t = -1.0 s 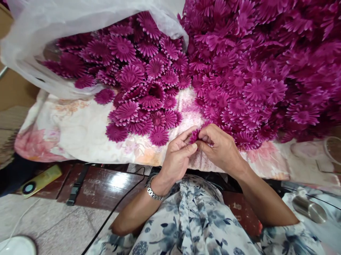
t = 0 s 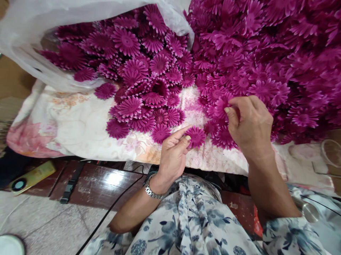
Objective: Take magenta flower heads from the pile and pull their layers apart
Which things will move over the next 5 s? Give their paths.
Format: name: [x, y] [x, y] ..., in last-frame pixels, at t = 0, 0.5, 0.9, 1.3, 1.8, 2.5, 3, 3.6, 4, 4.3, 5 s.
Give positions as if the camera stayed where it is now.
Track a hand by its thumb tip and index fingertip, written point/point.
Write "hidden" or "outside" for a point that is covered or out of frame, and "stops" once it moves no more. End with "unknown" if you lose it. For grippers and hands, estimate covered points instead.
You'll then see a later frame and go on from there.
left hand: [193, 136]/[192, 125] [197, 138]/[197, 129] [193, 136]/[191, 128] [195, 138]/[191, 130] [194, 137]/[194, 130] [194, 137]/[191, 129] [193, 138]/[191, 133] [195, 138]/[194, 131] stops
right hand: [230, 110]/[229, 110] [199, 135]/[196, 140] [219, 116]/[218, 104] [199, 133]/[198, 137] [193, 137]/[198, 141] [207, 122]/[209, 118] [210, 123]/[209, 127] [194, 138]/[197, 141] [224, 110]/[223, 111] [197, 133]/[201, 131] [195, 139]/[197, 141]

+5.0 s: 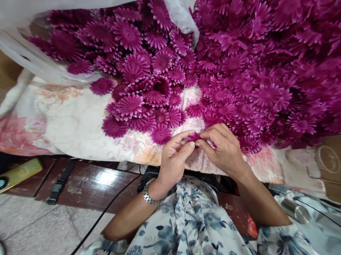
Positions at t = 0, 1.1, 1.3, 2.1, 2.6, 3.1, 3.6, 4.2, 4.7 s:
magenta layered flower head: [194, 140] [202, 144] [203, 147] [208, 152] [202, 141] [204, 142] [204, 147] [207, 152] [201, 154]
left hand: [196, 141]/[195, 132] [200, 146]/[199, 134] [201, 144]/[202, 137] [208, 150]/[203, 150] [201, 141]/[199, 141] [204, 146]/[204, 143] [209, 151]/[205, 151] [206, 145]/[194, 160] [194, 141]/[201, 154]
right hand: [197, 140]/[199, 143] [207, 141]/[208, 147] [209, 139]/[213, 152] [232, 123]/[228, 122] [201, 149]/[203, 141] [205, 146]/[206, 132] [208, 149]/[207, 138] [211, 151]/[209, 142] [206, 153]/[205, 151]

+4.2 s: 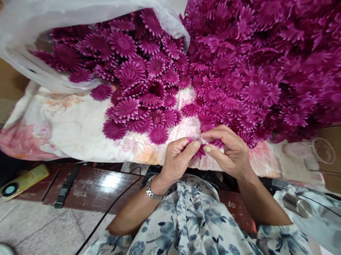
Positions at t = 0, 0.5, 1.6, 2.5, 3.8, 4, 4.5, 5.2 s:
magenta layered flower head: [199, 148] [194, 150] [203, 149] [202, 150] [204, 148] [206, 149] [203, 155] [198, 148]
left hand: [199, 142]/[188, 157] [186, 138]/[195, 151] [201, 148]/[195, 154] [198, 149]/[195, 154] [191, 141]/[191, 137] [201, 150]/[200, 154] [203, 152]/[198, 157] [197, 145]/[194, 151]
right hand: [203, 147]/[201, 138] [199, 150]/[198, 148] [209, 145]/[209, 149] [204, 151]/[198, 149] [202, 148]/[209, 154] [200, 152]/[210, 156] [206, 153]/[207, 159] [215, 143]/[215, 131]

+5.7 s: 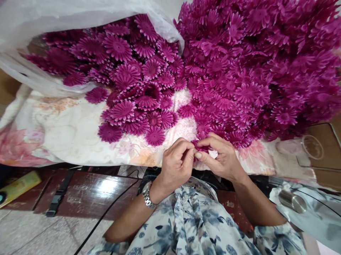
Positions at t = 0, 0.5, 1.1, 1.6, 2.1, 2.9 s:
magenta layered flower head: [196, 147] [198, 148] [202, 149] [199, 155] [186, 144] [188, 139]
magenta petal layer: [205, 148] [208, 148] [211, 152] hidden hidden hidden
left hand: [193, 149]/[195, 155] [192, 151]/[196, 153] [199, 153]/[201, 153] [198, 154]/[198, 159] [182, 141]/[180, 144] [184, 138]/[185, 144]
right hand: [196, 153]/[197, 149] [201, 149]/[202, 152] [198, 155]/[206, 156] [201, 155]/[204, 158] [227, 142]/[228, 146] [185, 114]/[181, 104]

